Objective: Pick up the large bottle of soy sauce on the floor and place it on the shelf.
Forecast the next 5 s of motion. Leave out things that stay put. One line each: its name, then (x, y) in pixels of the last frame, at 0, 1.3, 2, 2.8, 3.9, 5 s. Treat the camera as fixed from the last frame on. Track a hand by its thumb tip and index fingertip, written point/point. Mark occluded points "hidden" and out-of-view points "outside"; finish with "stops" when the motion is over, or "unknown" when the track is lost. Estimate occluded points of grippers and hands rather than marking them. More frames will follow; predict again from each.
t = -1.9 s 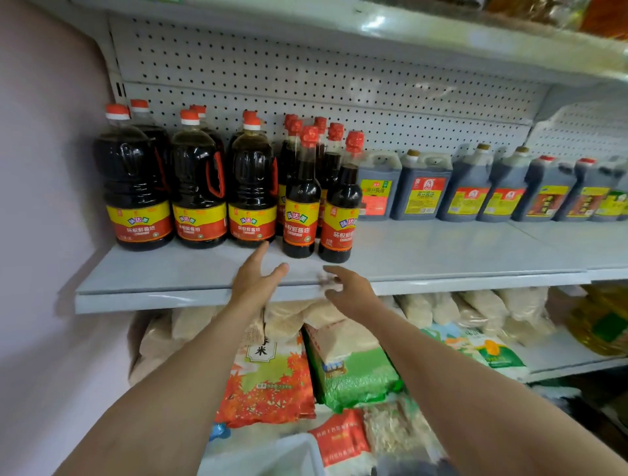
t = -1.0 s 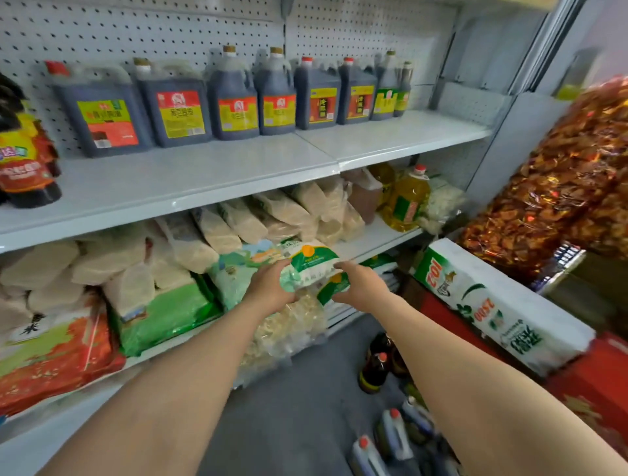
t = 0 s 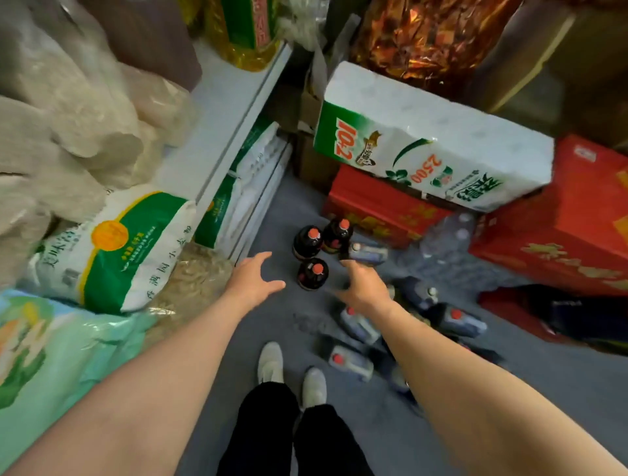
large soy sauce bottle with red cap and handle: (313, 274) (317, 272) (301, 278) (284, 333) outside hidden
left hand: (286, 282)/(270, 251) (323, 276)/(325, 260) (305, 265)/(301, 260) (286, 297)/(285, 298) unknown
right hand: (333, 287)/(338, 268) (311, 288)/(325, 268) (299, 295)/(310, 272) (284, 351)/(292, 327) outside unknown

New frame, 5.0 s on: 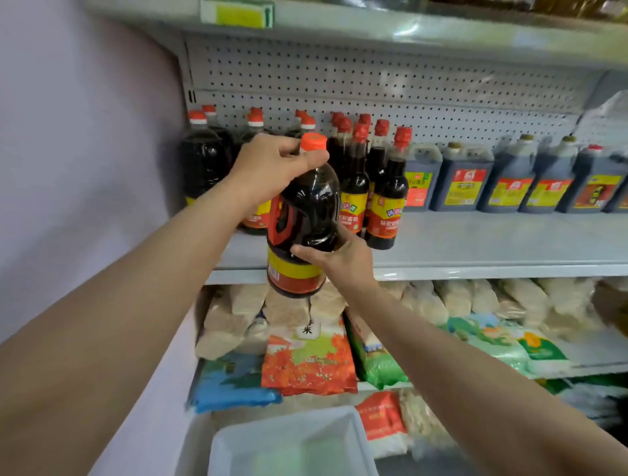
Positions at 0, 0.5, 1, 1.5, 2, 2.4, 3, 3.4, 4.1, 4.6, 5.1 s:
large soy sauce bottle with red cap and handle: (302, 218) (247, 206) (247, 202) (248, 199) (241, 198) (233, 196) (223, 195) (214, 195) (210, 191) (201, 190) (200, 211)
left hand: (331, 156)/(320, 161) (241, 139)/(241, 145) (239, 133)/(240, 135) (214, 213)/(212, 206) (221, 227)/(203, 208) (228, 229)/(198, 210) (194, 218)/(183, 209) (189, 218)/(183, 212) (184, 226)/(187, 220) (176, 220)/(177, 216) (249, 241)/(237, 240)
right hand: (293, 247)/(315, 226) (230, 219)/(253, 210) (226, 213)/(264, 202) (229, 214)/(265, 204) (274, 208)/(270, 215) (253, 215)/(251, 221) (245, 207)/(243, 212) (247, 214)/(244, 220) (220, 222)/(217, 224) (207, 226)/(214, 229) (291, 254)/(304, 246)

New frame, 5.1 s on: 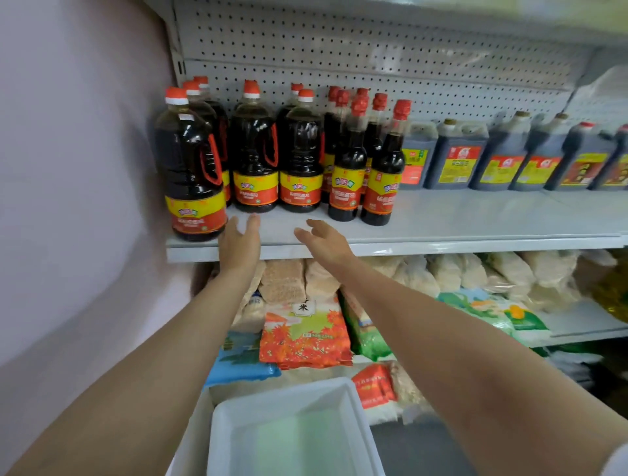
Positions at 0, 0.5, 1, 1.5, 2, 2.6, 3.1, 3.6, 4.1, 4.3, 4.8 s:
large soy sauce bottle with red cap and handle: hidden hidden (572, 457) (572, 457) (572, 457) (572, 457) (575, 457) (577, 463) (546, 468) (538, 469) (560, 460)
left hand: (254, 214)/(240, 215) (515, 303)/(493, 262) outside outside outside (621, 425)/(613, 405) (591, 450)/(589, 436) (594, 453)/(596, 447) (580, 447)/(578, 443) (572, 440)/(566, 439) (588, 430)/(583, 419)
right hand: (296, 228)/(307, 221) (551, 322)/(552, 286) outside outside outside outside (576, 470)/(596, 475) (564, 468)/(583, 472) (555, 459)/(564, 465) (550, 455)/(555, 462) (577, 443)/(580, 449)

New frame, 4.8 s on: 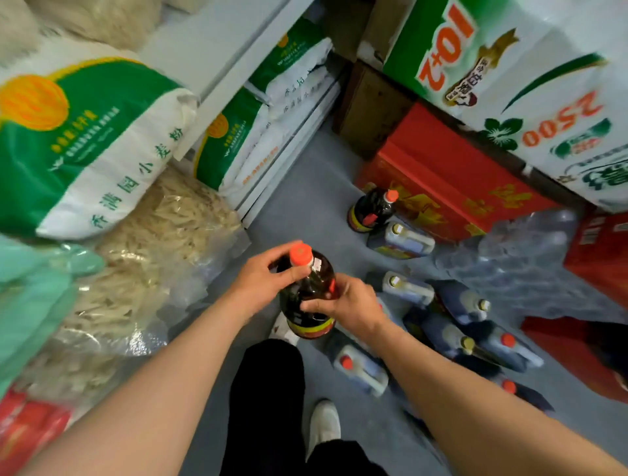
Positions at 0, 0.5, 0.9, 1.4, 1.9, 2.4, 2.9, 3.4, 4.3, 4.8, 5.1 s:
large soy sauce bottle with red cap and handle: (307, 292) outside hidden hidden hidden hidden hidden hidden hidden hidden hidden

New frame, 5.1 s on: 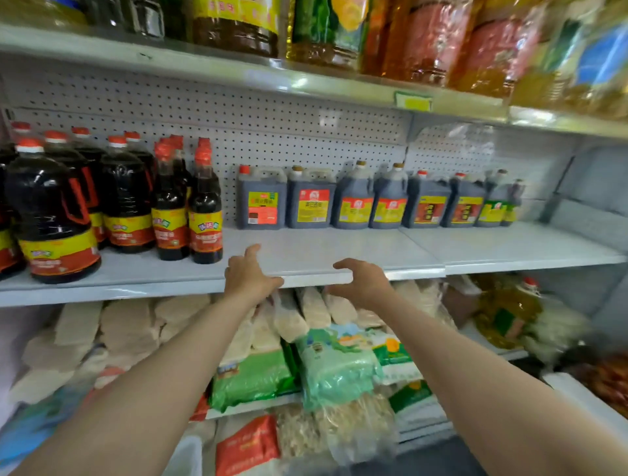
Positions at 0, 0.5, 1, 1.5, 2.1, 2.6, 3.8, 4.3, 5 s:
left hand: (283, 280)/(256, 248) (461, 363)/(445, 323) (513, 381)/(507, 349) (555, 411)/(547, 378) (546, 442)/(541, 424) outside outside outside outside
right hand: (326, 288)/(336, 267) (493, 376)/(503, 342) (558, 412)/(584, 390) (593, 438)/(619, 418) outside outside outside outside outside

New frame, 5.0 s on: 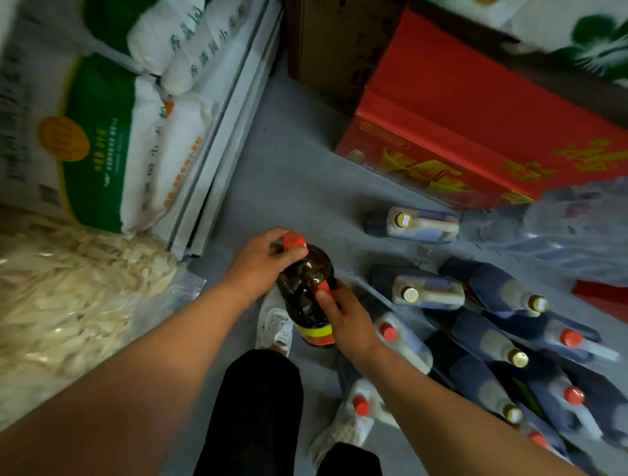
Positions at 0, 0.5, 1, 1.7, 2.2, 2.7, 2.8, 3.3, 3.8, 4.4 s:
left hand: (307, 252)/(302, 243) (301, 365)/(275, 254) unknown
right hand: (320, 291)/(320, 282) (339, 307)/(334, 343) unknown

